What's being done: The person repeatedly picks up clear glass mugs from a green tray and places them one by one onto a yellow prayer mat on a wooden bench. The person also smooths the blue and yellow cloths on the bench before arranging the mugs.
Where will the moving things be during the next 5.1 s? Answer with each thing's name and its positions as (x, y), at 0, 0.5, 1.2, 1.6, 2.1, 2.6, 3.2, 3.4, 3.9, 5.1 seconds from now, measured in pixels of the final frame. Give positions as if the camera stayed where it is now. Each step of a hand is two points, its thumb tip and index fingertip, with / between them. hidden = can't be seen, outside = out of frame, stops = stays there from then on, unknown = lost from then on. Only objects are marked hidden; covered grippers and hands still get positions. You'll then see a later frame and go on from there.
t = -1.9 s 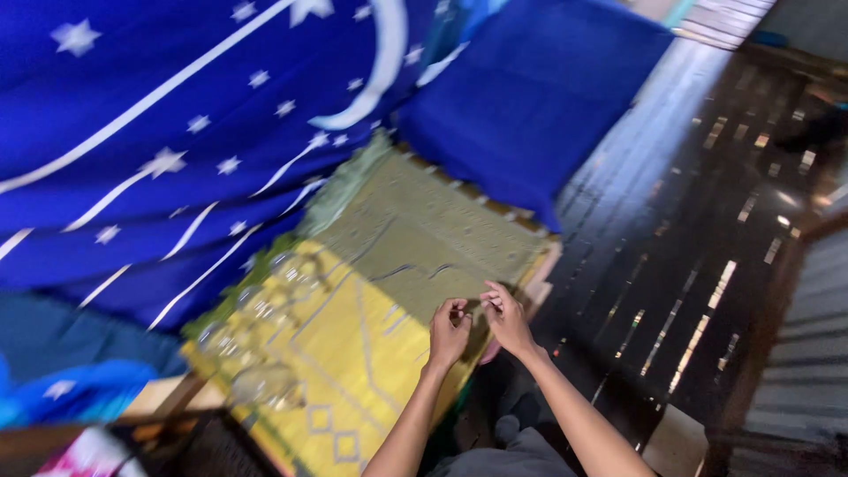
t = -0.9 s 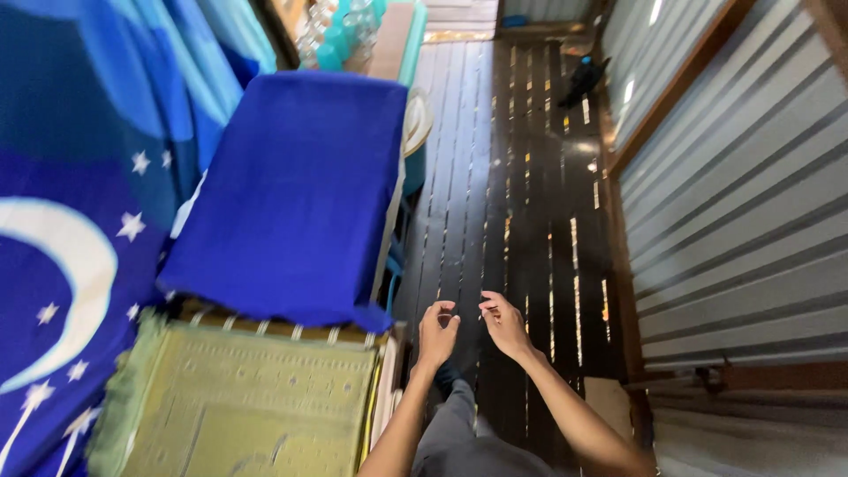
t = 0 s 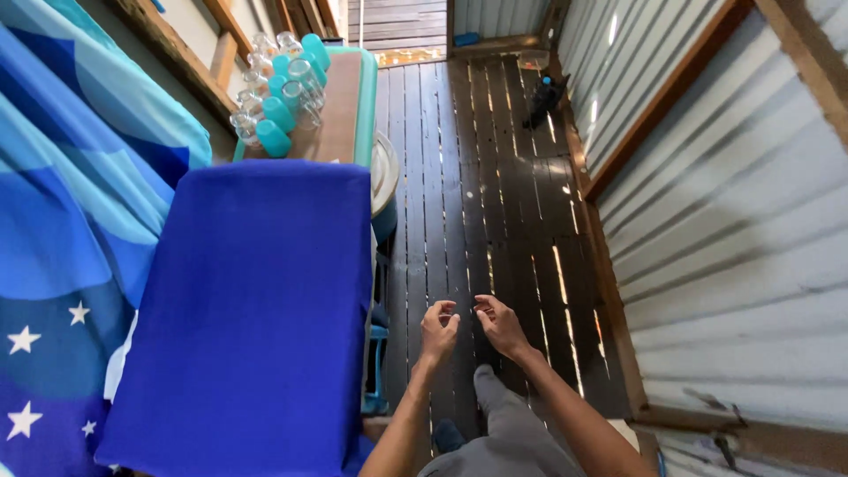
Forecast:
clear glass mug: (301, 101) (301, 101) (301, 101) (301, 101) (301, 101) (301, 101) (311, 111) (314, 112) (318, 108) (303, 110)
left hand: (456, 315)/(452, 304) (446, 218)/(444, 211) (429, 149)/(426, 146) (404, 116)/(400, 114) (375, 101)/(371, 97) (346, 109)/(333, 107) (324, 112)/(296, 112) (325, 113)/(298, 112) (328, 105)/(298, 103) (310, 107)/(283, 104)
right hand: (478, 311)/(477, 298) (469, 212)/(465, 202) (445, 144)/(441, 139) (419, 114)/(415, 110) (384, 91)/(380, 88) (351, 97)/(344, 93) (337, 115)/(321, 101) (338, 114)/(327, 104) (330, 115)/(323, 96) (319, 120)/(308, 100)

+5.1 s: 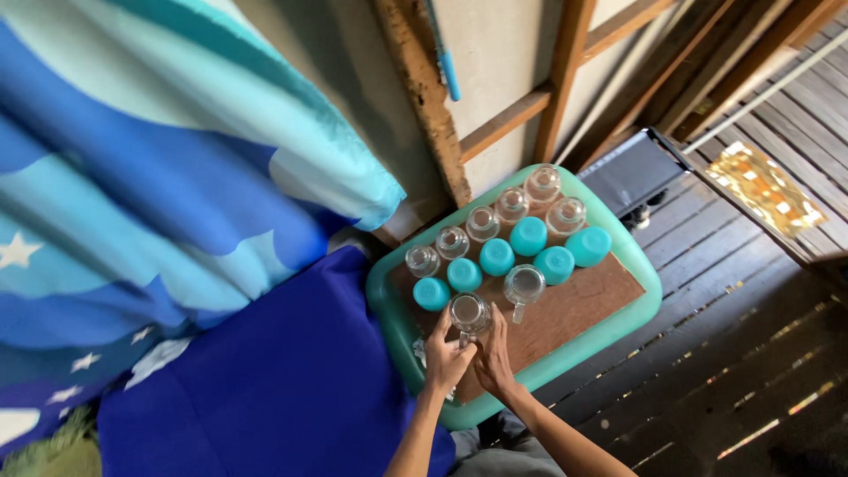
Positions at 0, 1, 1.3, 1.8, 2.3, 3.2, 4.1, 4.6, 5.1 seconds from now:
clear glass mug: (469, 315) outside outside outside outside outside outside outside outside
left hand: (470, 342)/(450, 299) outside/(214, 474) outside outside outside outside outside outside outside
right hand: (473, 340)/(492, 306) (276, 475)/(273, 431) outside outside outside outside outside outside outside

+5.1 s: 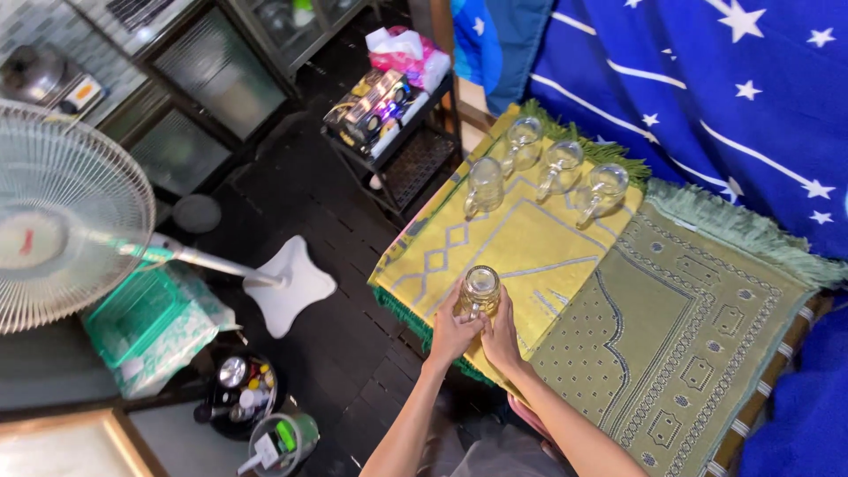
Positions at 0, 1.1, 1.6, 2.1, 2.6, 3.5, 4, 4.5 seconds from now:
clear glass mug: (481, 289) (503, 207) (514, 193) stops
left hand: (483, 314)/(463, 277) (498, 243)/(491, 205) (505, 233)/(496, 195) (506, 228)/(500, 190) (508, 229)/(501, 189) (493, 266)/(491, 239) (541, 317)/(554, 298) (637, 458)/(654, 445)
right hand: (484, 314)/(502, 285) (502, 244)/(527, 229) (509, 230)/(534, 216) (509, 228)/(536, 216) (509, 227)/(537, 217) (519, 258)/(540, 244) (566, 322)/(591, 314) (662, 476)/outside

